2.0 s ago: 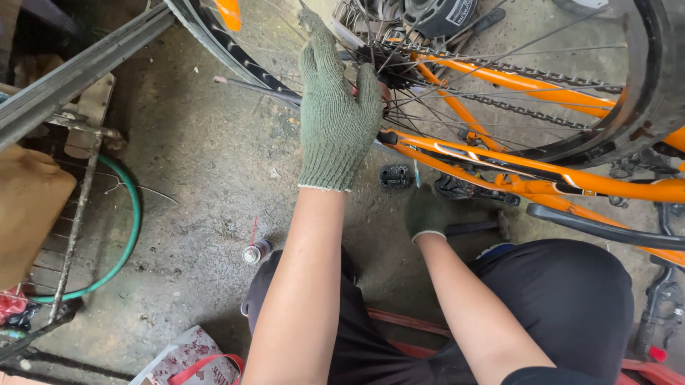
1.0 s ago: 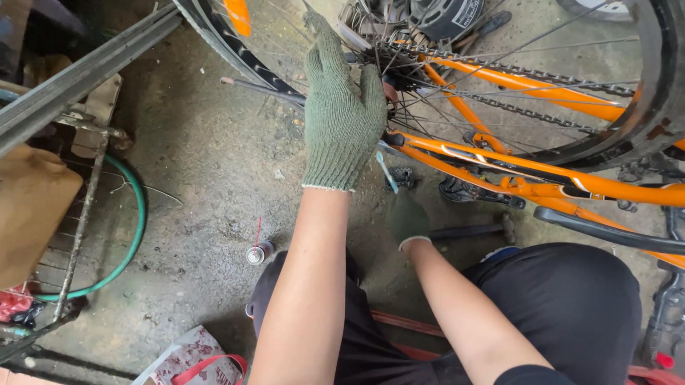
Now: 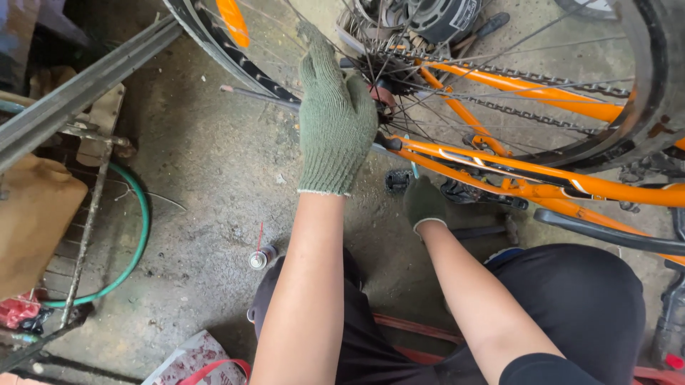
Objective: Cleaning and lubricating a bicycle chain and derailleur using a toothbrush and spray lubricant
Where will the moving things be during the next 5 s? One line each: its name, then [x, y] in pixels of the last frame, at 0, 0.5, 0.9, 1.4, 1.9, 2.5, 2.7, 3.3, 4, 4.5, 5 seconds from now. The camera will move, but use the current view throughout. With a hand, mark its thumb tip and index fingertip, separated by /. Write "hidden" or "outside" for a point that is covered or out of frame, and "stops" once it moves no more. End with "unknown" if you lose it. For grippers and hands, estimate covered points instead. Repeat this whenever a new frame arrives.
light blue toothbrush: [415, 170] [401, 172] [409, 172] [415, 167] [398, 167] [399, 166] [391, 166] [382, 174] [387, 162] [396, 171] [382, 161]
left hand: [355, 80]/[327, 42] [354, 76]/[320, 35] [355, 78]/[336, 50] [353, 79]/[331, 50] [354, 77]/[306, 27] [354, 75]/[301, 28] [351, 75]/[304, 35] [352, 73]/[297, 26] [357, 79]/[311, 38] [351, 73]/[299, 31] [350, 77]/[301, 36]
right hand: [410, 182]/[412, 183] [401, 187]/[405, 188] [409, 185]/[414, 186] [412, 182]/[417, 185] [398, 181]/[401, 184] [393, 178]/[394, 189] [388, 180]/[390, 190] [388, 190]/[389, 200] [386, 172]/[385, 185] [396, 186]/[398, 196] [383, 177]/[385, 189]

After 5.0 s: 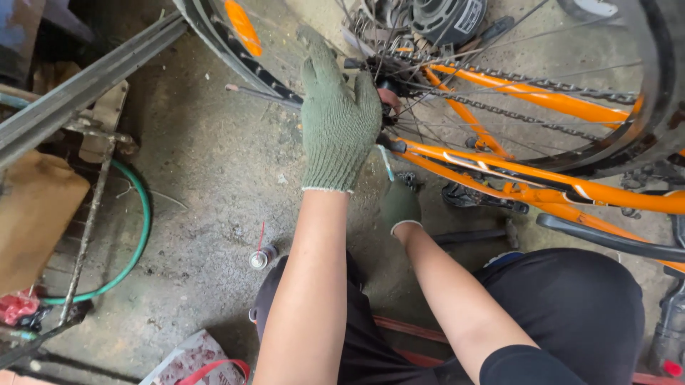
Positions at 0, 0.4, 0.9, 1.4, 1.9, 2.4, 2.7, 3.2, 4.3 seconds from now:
light blue toothbrush: [387, 165] [390, 164] [397, 168] [384, 167] [395, 168] [397, 166] [407, 171] [396, 171] [382, 161]
left hand: [363, 81]/[314, 40] [362, 80]/[309, 33] [363, 80]/[311, 35] [362, 79]/[307, 36] [363, 80]/[307, 35] [363, 78]/[309, 35] [363, 80]/[309, 39] [356, 60]/[313, 39] [360, 81]/[309, 39]
right hand: [388, 181]/[390, 192] [389, 176]/[394, 184] [394, 180]/[395, 191] [385, 187]/[385, 199] [401, 191]/[407, 194] [405, 183]/[412, 183] [410, 186]/[421, 180] [408, 189]/[420, 186] [383, 173]/[386, 181]

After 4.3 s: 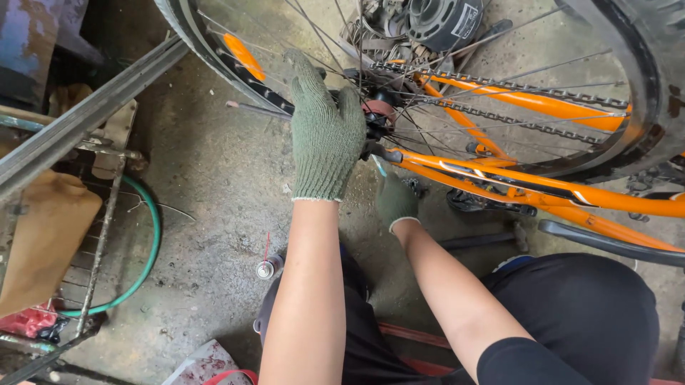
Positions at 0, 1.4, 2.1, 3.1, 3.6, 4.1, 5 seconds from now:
light blue toothbrush: [380, 167] [387, 164] [392, 177] [415, 184] [430, 192] [383, 173] [398, 179]
right hand: [381, 179]/[384, 186] [387, 178]/[390, 194] [388, 190]/[386, 206] [418, 198]/[424, 204] [427, 203]/[431, 212] [384, 185]/[389, 195] [399, 191]/[404, 201]

